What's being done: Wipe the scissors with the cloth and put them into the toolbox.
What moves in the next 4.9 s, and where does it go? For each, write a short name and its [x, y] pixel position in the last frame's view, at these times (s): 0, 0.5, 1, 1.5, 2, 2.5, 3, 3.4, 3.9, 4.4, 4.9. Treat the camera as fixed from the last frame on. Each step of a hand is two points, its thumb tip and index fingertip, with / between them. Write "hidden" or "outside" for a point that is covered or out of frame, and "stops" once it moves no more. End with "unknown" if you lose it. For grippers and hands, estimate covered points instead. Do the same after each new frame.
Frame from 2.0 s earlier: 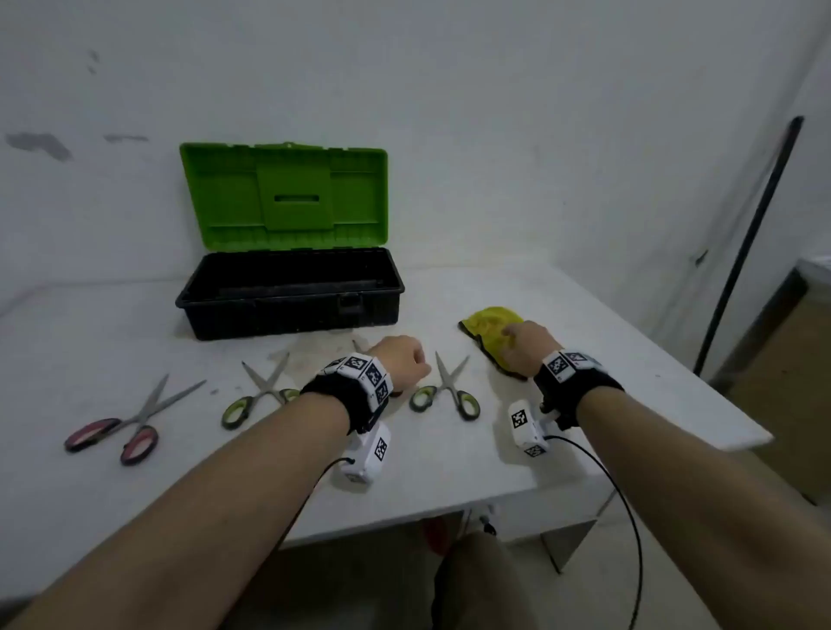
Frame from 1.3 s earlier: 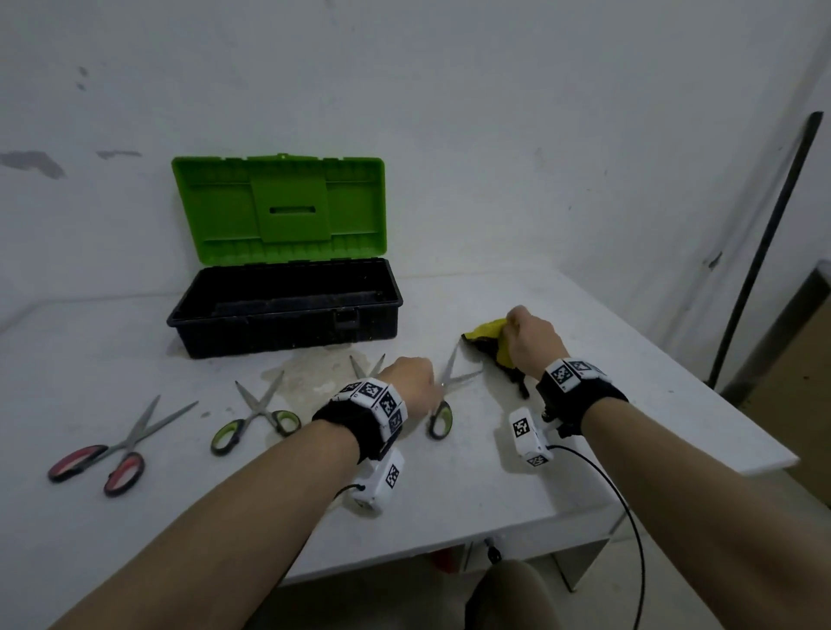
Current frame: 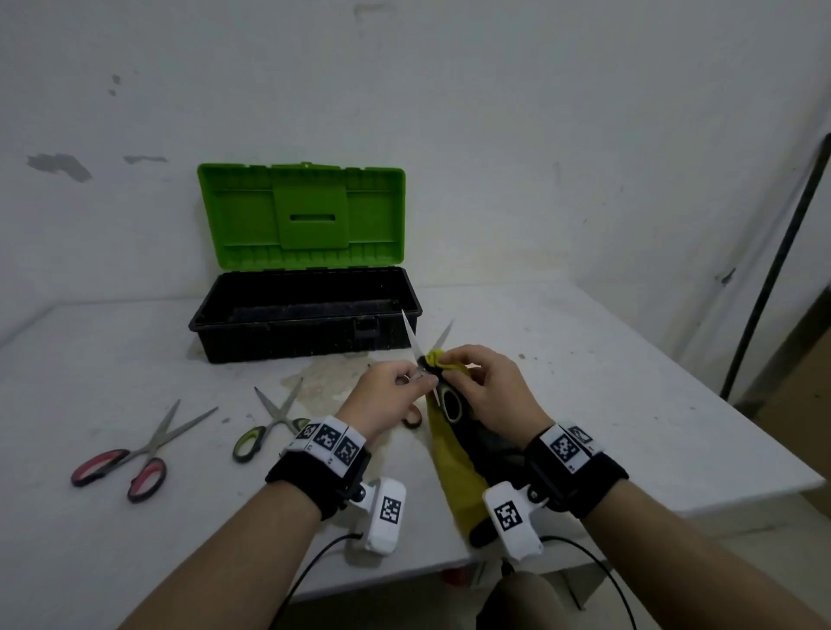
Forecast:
green and black handled scissors: [427, 372] [431, 378] [432, 374] [431, 376] [430, 376] [427, 377] [433, 372] [436, 378] [435, 378] [431, 372] [436, 354]
yellow and black cloth: [467, 448] [466, 442] [469, 438] [470, 430] [469, 432] [468, 433] [469, 434] [470, 442] [472, 439] [477, 427] [477, 430]
left hand: [434, 373]/[421, 393] [439, 378]/[422, 396] [437, 376]/[422, 395] [439, 380]/[418, 397] [438, 379]/[418, 397] [436, 382]/[416, 398] [441, 378]/[424, 391] [444, 384]/[421, 397] [444, 385]/[423, 400] [419, 382]/[423, 381] [423, 351]/[418, 351]
right hand: [446, 369]/[439, 362] [440, 355]/[447, 352] [455, 354]/[452, 345] [458, 341]/[449, 333] [454, 344]/[444, 337] [450, 338]/[444, 339] [459, 339]/[448, 334] [446, 354]/[438, 354] [458, 347]/[451, 346] [467, 340]/[461, 338] [464, 342]/[458, 341]

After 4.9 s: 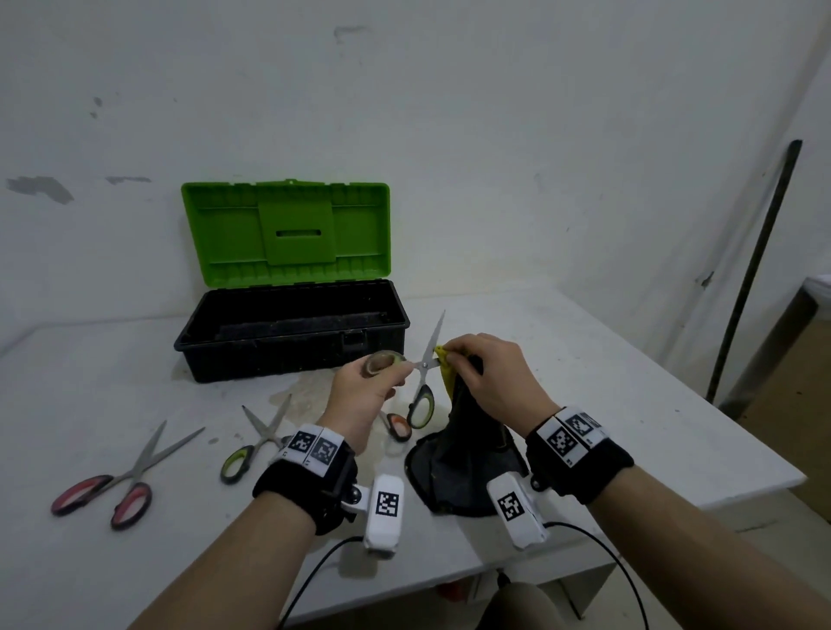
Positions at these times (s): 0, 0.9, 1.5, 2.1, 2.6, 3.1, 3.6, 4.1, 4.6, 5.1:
green and black handled scissors: [423, 366] [401, 368] [412, 373] [405, 373] [410, 371] [409, 369] [408, 370] [411, 373] [407, 372] [403, 374]
yellow and black cloth: [466, 442] [448, 449] [455, 440] [456, 431] [458, 429] stops
left hand: [410, 364]/[405, 364] [402, 365]/[412, 379] [404, 366]/[411, 382] [395, 365]/[404, 378] stops
right hand: [450, 353]/[444, 353] [420, 371]/[411, 365] [439, 352]/[428, 349] [449, 334]/[440, 336] [451, 333]/[442, 334] [451, 331]/[442, 333] [454, 332]/[445, 333] [452, 334]/[445, 340] [453, 334]/[445, 338] [463, 328]/[456, 331]

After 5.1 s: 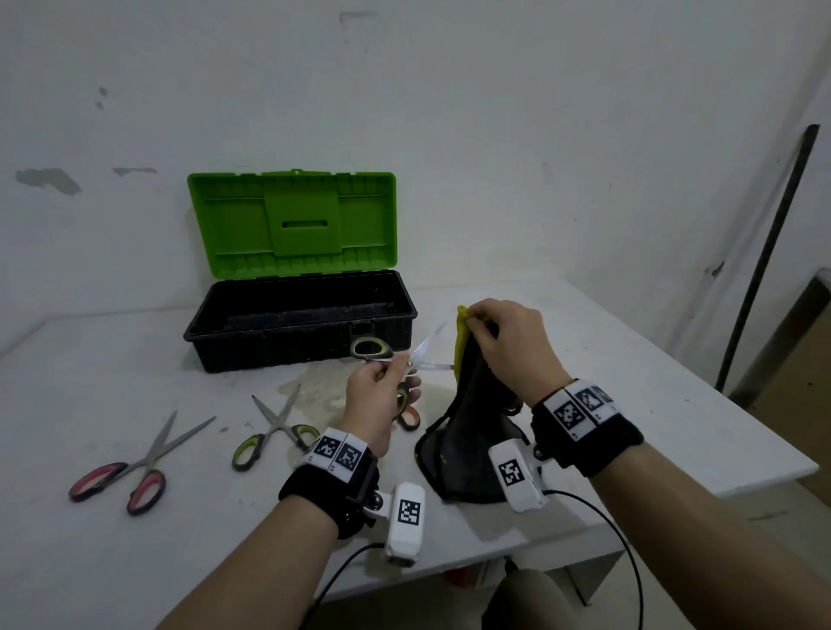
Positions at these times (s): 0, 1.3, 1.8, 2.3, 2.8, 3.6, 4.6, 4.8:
yellow and black cloth: [471, 416] [451, 447] [453, 447] [457, 444] [456, 446] [456, 449] [478, 421] [480, 423]
left hand: [402, 354]/[412, 366] [393, 346]/[424, 367] [395, 353]/[424, 379] [395, 343]/[423, 359] [393, 348]/[421, 365] [394, 351]/[423, 367] [381, 331]/[404, 358] [379, 326]/[408, 355]
right hand: [472, 317]/[465, 320] [414, 372]/[406, 371] [424, 381]/[408, 381] [428, 361]/[423, 362] [427, 367]/[420, 369] [425, 374]/[418, 375] [480, 331]/[470, 335] [493, 328]/[480, 335]

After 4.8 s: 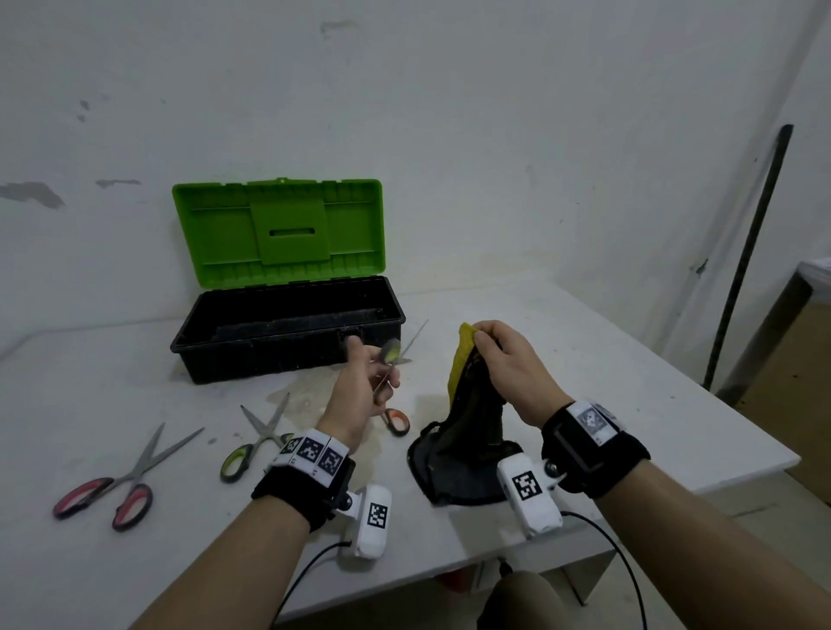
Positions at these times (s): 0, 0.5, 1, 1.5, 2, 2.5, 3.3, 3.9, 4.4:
green and black handled scissors: [392, 361] [403, 371] [418, 382] [419, 386] [416, 386] [417, 380] [422, 383] stops
yellow and black cloth: [467, 426] [467, 436] [454, 448] [454, 448] [460, 442] [460, 441] [460, 447] [468, 436] [464, 443]
left hand: [365, 332]/[396, 360] [401, 366]/[399, 379] [414, 378]/[415, 384] [415, 380]/[417, 384] [414, 385]/[413, 388] [413, 380]/[412, 384] [417, 381]/[416, 383] [413, 387]/[414, 391] [418, 399]/[422, 393]
right hand: [478, 332]/[466, 338] [456, 361]/[454, 350] [428, 375]/[417, 366] [425, 374]/[418, 369] [436, 354]/[435, 354] [443, 356]/[437, 353] [437, 370]/[431, 363] [458, 344]/[457, 342] [452, 358]/[449, 356]

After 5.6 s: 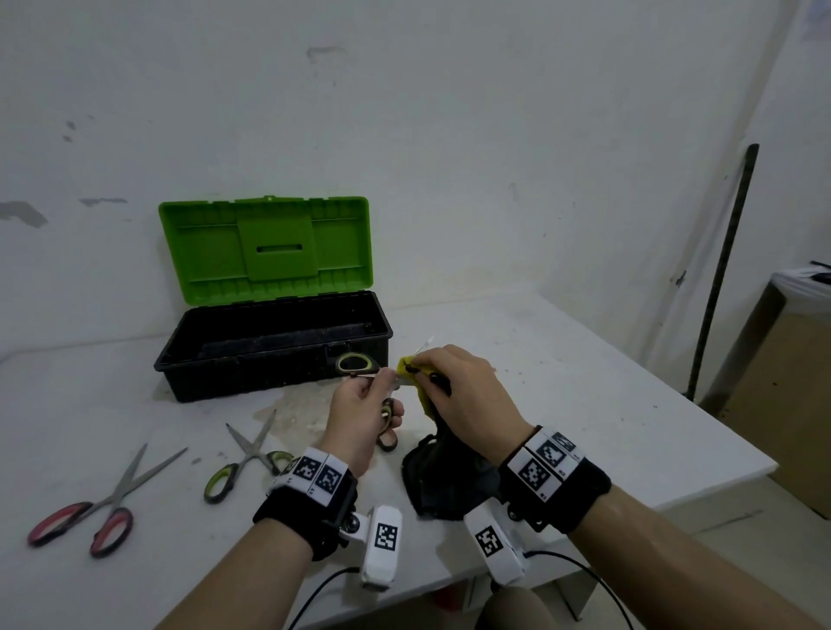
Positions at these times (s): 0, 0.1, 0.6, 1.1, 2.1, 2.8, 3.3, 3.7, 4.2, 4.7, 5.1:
yellow and black cloth: [444, 457] [442, 461] [445, 452] [442, 461] [442, 461] [450, 449] [447, 454] [453, 448] [442, 465] [437, 473] [437, 474]
left hand: [388, 367]/[398, 385] [388, 368]/[402, 388] [394, 375]/[402, 394] [392, 372]/[404, 388] [397, 372]/[407, 394] [392, 374]/[400, 393] [397, 374]/[404, 394] [392, 377]/[402, 395] [371, 368]/[400, 377] stops
right hand: [419, 375]/[411, 363] [409, 382]/[399, 375] [428, 359]/[422, 358] [413, 375]/[410, 376] [411, 372]/[409, 372] [433, 351]/[431, 354] [421, 361]/[418, 362] [443, 350]/[439, 351] [407, 378]/[404, 377] [394, 392]/[382, 388] [394, 398]/[382, 394]

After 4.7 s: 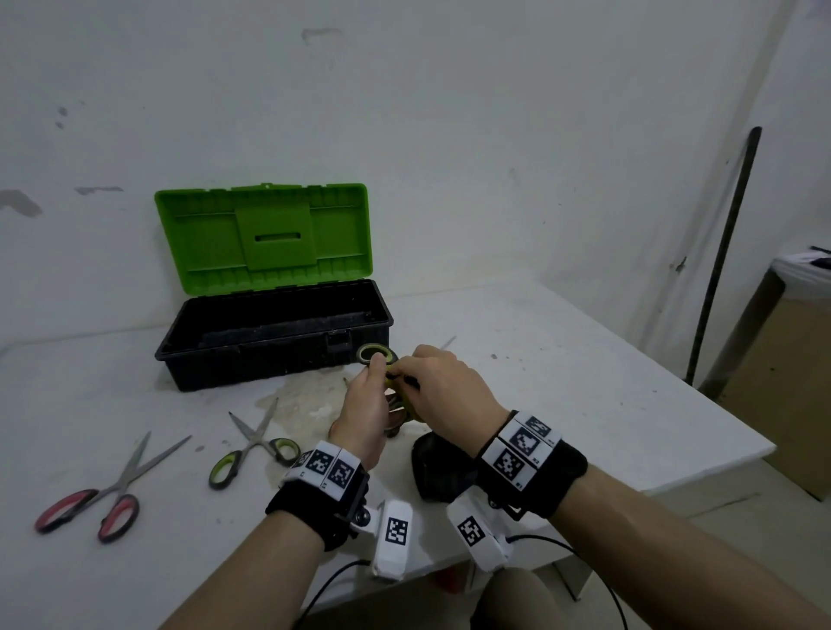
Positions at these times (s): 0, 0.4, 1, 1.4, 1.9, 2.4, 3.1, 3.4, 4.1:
yellow and black cloth: [440, 457] [440, 458] [446, 452] [449, 448] [447, 453] [449, 453] [446, 453] [461, 443] [472, 430]
left hand: [377, 355]/[406, 368] [377, 353]/[406, 372] [376, 354]/[406, 369] [374, 352]/[404, 367] [375, 352]/[407, 367] [374, 354]/[406, 367] [378, 355]/[408, 370] [370, 355]/[394, 372] [393, 370]/[392, 369]
right hand: [396, 378]/[384, 374] [397, 384]/[384, 380] [409, 375]/[405, 371] [417, 364]/[412, 364] [408, 379]/[406, 377] [407, 377]/[403, 374] [409, 382]/[403, 377] [436, 361]/[432, 362] [467, 348]/[460, 341]

